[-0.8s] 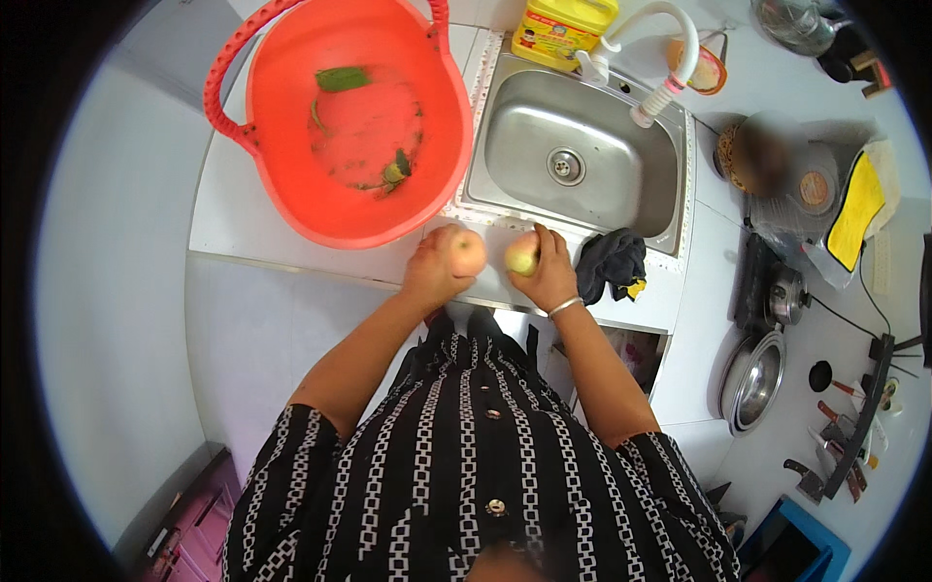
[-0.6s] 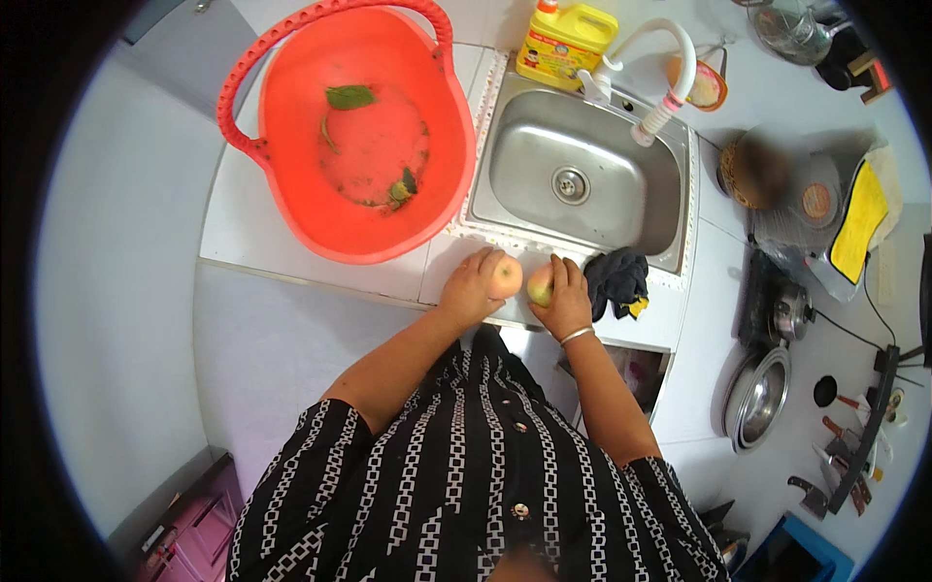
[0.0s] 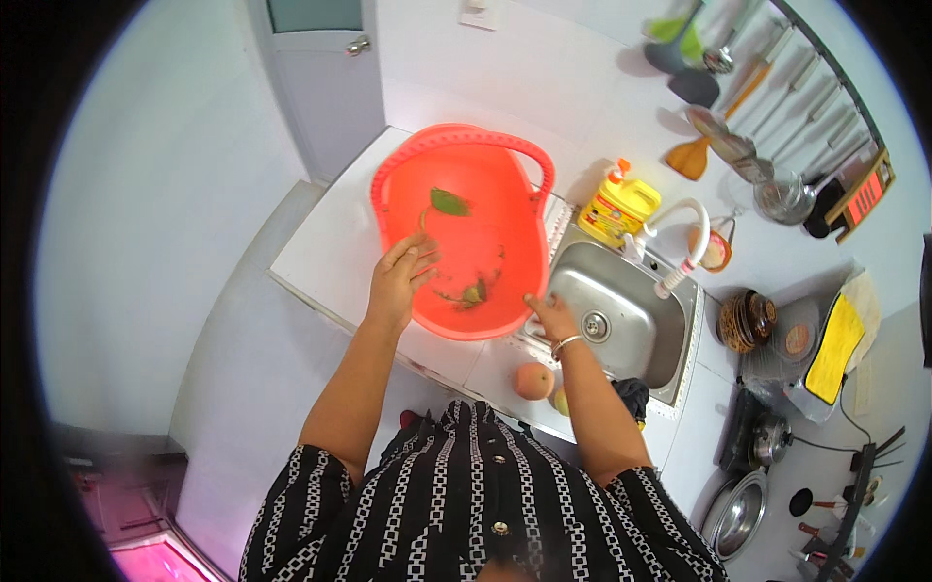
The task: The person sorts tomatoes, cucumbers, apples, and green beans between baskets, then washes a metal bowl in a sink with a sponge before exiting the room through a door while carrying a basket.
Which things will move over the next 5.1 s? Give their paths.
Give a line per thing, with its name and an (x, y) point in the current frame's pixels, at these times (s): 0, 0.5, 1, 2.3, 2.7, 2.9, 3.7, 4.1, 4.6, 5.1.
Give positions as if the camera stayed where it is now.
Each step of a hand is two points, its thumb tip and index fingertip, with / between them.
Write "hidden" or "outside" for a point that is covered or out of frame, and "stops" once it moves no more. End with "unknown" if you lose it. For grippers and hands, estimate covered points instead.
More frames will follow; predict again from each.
red plastic basket with handle: (463, 236) (297, 285) (200, 475) hidden hidden hidden hidden hidden hidden hidden
left hand: (417, 252)/(427, 244) (236, 371)/(236, 357) (208, 537)/(203, 531) unknown
right hand: (529, 300)/(545, 293) (360, 338)/(358, 325) (244, 480)/(238, 473) unknown

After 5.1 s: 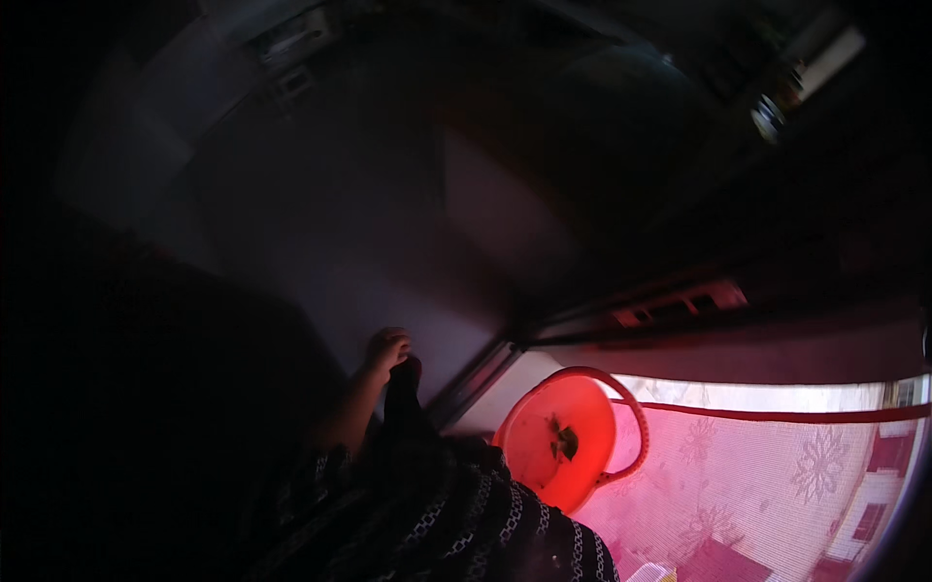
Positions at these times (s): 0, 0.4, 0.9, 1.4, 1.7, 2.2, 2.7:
red plastic basket with handle: (558, 441) (498, 395) (434, 290) (486, 385) (552, 409) (575, 406) (618, 379)
dark brown door: (160, 378) (160, 378) (153, 417) (165, 425) (216, 413) (302, 428) (304, 381)
left hand: (411, 341)/(411, 335) (273, 348)/(278, 339) (167, 317)/(174, 316) (254, 246)/(251, 245) (441, 224)/(424, 210) (524, 242)/(513, 212) (333, 249)/(330, 238)
right hand: (564, 477)/(553, 468) (562, 448)/(553, 433) (524, 381)/(512, 355) (592, 440)/(579, 413) (644, 471)/(632, 446) (668, 471)/(658, 448) (664, 470)/(665, 449)

